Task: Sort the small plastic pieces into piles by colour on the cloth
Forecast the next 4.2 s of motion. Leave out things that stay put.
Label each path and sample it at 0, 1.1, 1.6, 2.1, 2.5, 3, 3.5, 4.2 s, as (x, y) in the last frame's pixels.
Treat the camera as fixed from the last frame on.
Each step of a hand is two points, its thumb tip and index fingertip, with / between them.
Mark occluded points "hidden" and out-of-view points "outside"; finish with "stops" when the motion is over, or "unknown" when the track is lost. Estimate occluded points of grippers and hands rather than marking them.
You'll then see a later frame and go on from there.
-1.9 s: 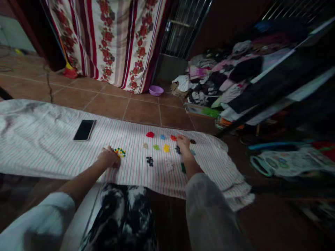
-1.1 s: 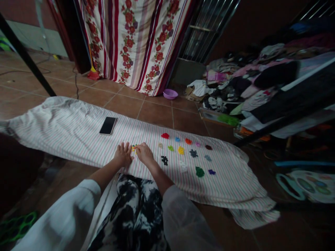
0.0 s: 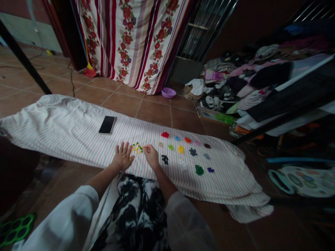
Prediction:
small pink plastic piece: (144, 148) (150, 150) (174, 146) (195, 142) (194, 141) (194, 141) hidden hidden
left hand: (133, 156)/(131, 146) (143, 148)/(143, 145) (144, 149)/(144, 148) (143, 149)/(144, 148) (143, 149)/(144, 148) (143, 149)/(144, 148) (143, 150)/(145, 145) (137, 156)/(136, 147)
right hand: (144, 148)/(144, 148) (151, 151)/(150, 150) unknown

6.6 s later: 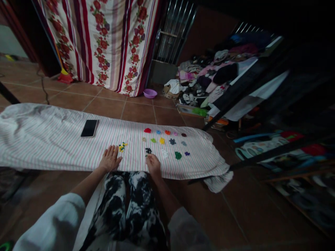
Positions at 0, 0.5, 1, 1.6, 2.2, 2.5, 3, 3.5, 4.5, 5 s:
small dark green plastic piece: (154, 156) (184, 161) (182, 158) (182, 157) hidden hidden hidden hidden hidden hidden
small yellow plastic piece: hidden hidden hidden hidden hidden hidden (126, 143) (132, 141) (165, 140) (164, 140)

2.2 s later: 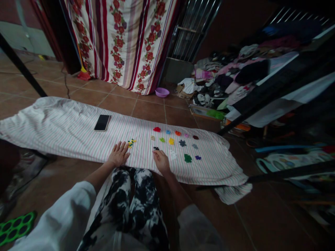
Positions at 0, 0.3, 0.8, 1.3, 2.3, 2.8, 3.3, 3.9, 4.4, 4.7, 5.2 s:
small yellow plastic piece: hidden hidden (135, 140) (141, 139) (174, 141) (174, 141) hidden hidden hidden hidden hidden
right hand: (155, 154)/(152, 152) (141, 148)/(138, 143) (137, 142)/(135, 140) (142, 140)/(141, 140) (176, 142)/(173, 141) (170, 144)/(173, 138) (170, 142)/(170, 139) (170, 140)/(171, 139) (173, 140)/(171, 138) (178, 140)/(175, 137) (159, 139)/(156, 137)

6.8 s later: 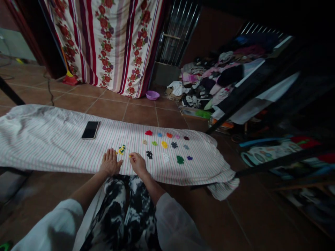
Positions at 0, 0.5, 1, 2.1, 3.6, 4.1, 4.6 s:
small yellow plastic piece: (130, 155) (157, 147) (168, 141) (165, 141) hidden hidden hidden
small yellow plastic piece: hidden hidden hidden hidden (122, 151) (123, 151) (132, 150)
left hand: (121, 161)/(114, 151) (124, 160)/(115, 151) (126, 167)/(118, 153) stops
right hand: (131, 158)/(129, 155) (158, 150)/(156, 147) (169, 142)/(167, 140) (167, 141)/(163, 140) (122, 154)/(122, 154) (124, 154)/(123, 154) (133, 152)/(131, 151)

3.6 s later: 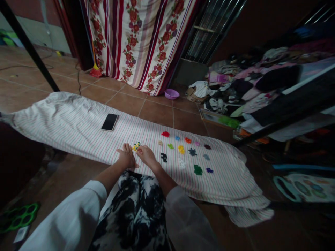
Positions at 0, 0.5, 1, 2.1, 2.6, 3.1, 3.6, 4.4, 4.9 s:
small yellow plastic piece: (137, 149) (138, 149) (148, 150) (186, 151) (186, 150) (186, 150) hidden hidden hidden
right hand: (137, 152)/(137, 151) (139, 152)/(139, 152) (148, 152)/(147, 151) (188, 153)/(184, 148) (187, 153)/(184, 148) (189, 152)/(185, 147) (163, 148)/(158, 145) (133, 149)/(131, 148) (140, 146)/(138, 144)

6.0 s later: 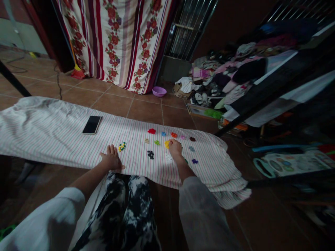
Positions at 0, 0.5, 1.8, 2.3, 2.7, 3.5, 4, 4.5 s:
small yellow plastic piece: hidden hidden hidden hidden (123, 143) (126, 145) (132, 144) (167, 142)
right hand: (171, 143)/(168, 142) (169, 144)/(167, 140) (129, 150)/(125, 146) (125, 145)/(123, 143) (124, 145)/(123, 143) (125, 146)/(127, 145) (134, 146)/(132, 144) (169, 143)/(166, 141)

